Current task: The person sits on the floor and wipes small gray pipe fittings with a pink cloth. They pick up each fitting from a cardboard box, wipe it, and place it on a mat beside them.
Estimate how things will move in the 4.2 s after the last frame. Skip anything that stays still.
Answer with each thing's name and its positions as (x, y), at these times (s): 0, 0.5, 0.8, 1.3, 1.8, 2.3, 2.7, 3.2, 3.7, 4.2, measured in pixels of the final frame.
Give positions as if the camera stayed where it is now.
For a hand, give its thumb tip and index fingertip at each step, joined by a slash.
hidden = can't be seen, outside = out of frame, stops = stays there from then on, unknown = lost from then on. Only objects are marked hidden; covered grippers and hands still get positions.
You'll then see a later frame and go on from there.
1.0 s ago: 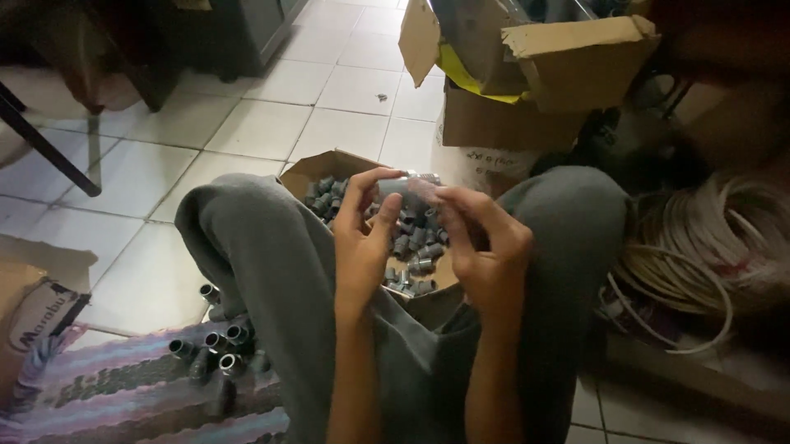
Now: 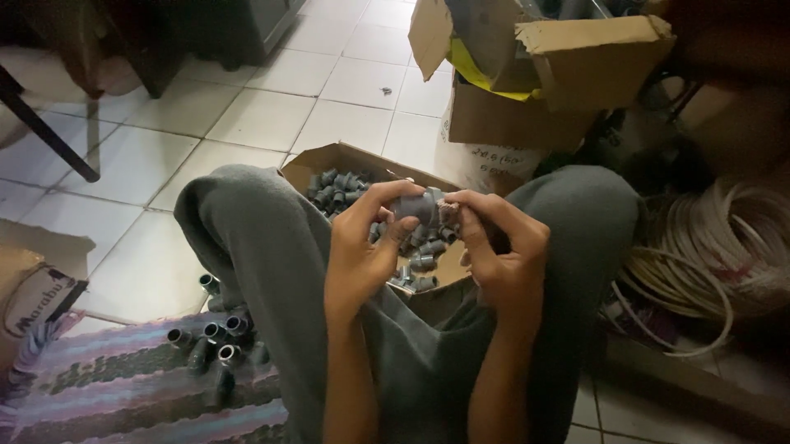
gray threaded pipe fitting: (420, 208) (417, 233) (411, 203) (414, 209) (446, 186) (451, 194) (463, 240) (459, 231) (450, 225) (443, 227)
pink cloth: (451, 220) (456, 235) (455, 229) (459, 230) (460, 252) (466, 261) (487, 213) (472, 223) (475, 217) (467, 214)
left hand: (416, 215)/(418, 190) (393, 233)/(405, 204) (393, 217)/(390, 182) (424, 224)/(411, 190) (451, 201)/(423, 159) (444, 212)/(441, 173) (459, 255)/(454, 192) (461, 236)/(461, 205) (443, 221)/(453, 197) (434, 222)/(455, 202)
right hand: (462, 210)/(449, 197) (455, 225)/(441, 214) (439, 227)/(428, 224) (469, 210)/(455, 203) (452, 196)/(450, 186) (481, 198)/(474, 180) (497, 193)/(495, 183) (466, 215)/(478, 205) (489, 211)/(495, 192) (476, 210)/(479, 190)

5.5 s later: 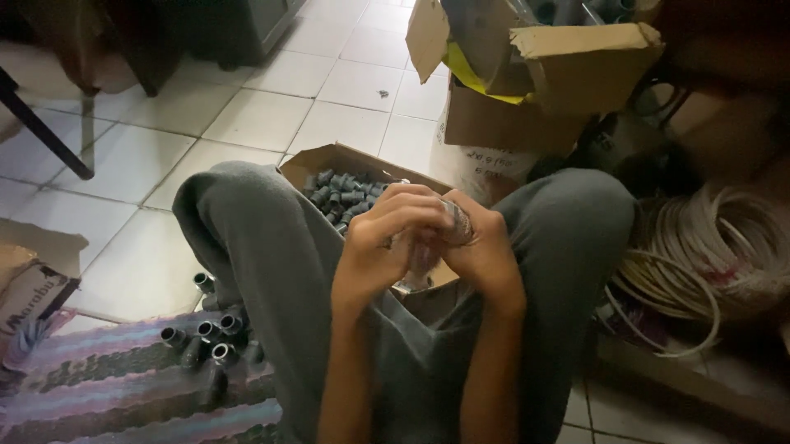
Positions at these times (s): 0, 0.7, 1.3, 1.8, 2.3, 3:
gray threaded pipe fitting: (449, 223) (437, 216) (442, 216) (443, 228) (423, 207) (414, 192)
pink cloth: (427, 253) (447, 224) (450, 223) (461, 277) (438, 226) (429, 208)
left hand: (429, 220)/(449, 219) (425, 215)/(442, 203) (432, 209)/(444, 199) (432, 218)/(449, 212) (440, 210)/(435, 178) (424, 194)/(404, 144)
right hand: (422, 235)/(430, 218) (424, 236)/(433, 221) (428, 227)/(435, 221) (419, 247)/(420, 253) (419, 223)/(427, 223) (381, 246)/(383, 238)

